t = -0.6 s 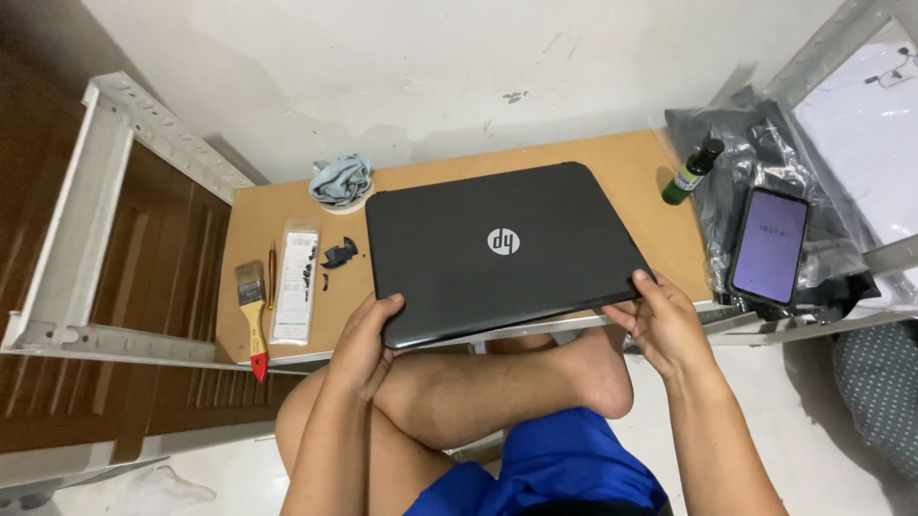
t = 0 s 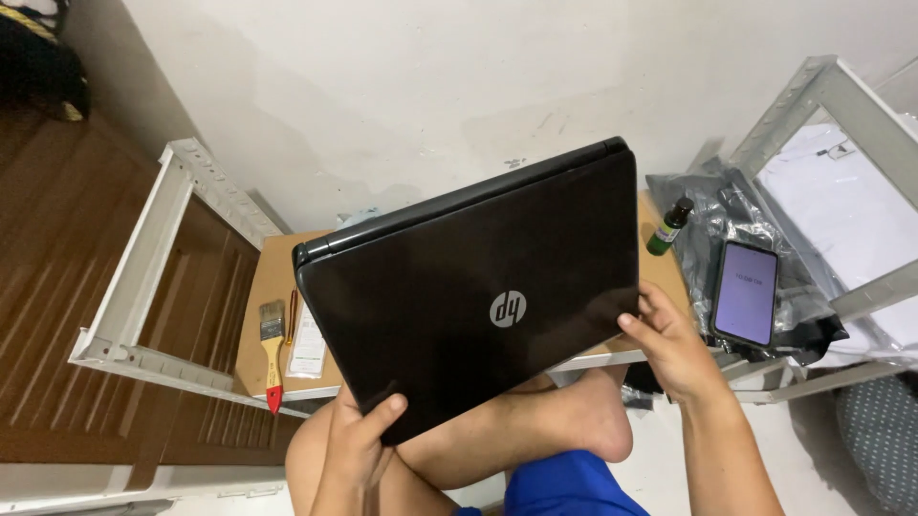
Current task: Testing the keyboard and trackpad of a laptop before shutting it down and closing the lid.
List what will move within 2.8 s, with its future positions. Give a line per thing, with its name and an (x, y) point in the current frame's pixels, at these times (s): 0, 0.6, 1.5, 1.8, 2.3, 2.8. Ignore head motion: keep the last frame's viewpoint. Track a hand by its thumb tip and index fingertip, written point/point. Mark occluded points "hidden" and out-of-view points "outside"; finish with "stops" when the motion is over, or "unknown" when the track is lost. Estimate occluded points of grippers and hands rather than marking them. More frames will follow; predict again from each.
black HP laptop: (480, 287) (533, 337) (590, 338) (584, 351) (531, 345) (514, 291)
left hand: (402, 398)/(388, 367) (460, 464)/(457, 393) (653, 490)/(634, 431) (462, 371)/(444, 335) (472, 392)/(491, 360) (506, 341)/(501, 322)
right hand: (619, 317)/(617, 276) (620, 281)/(556, 264) (646, 311)/(602, 292) (705, 300)/(640, 279) (728, 302)/(662, 280) (595, 240)/(593, 248)

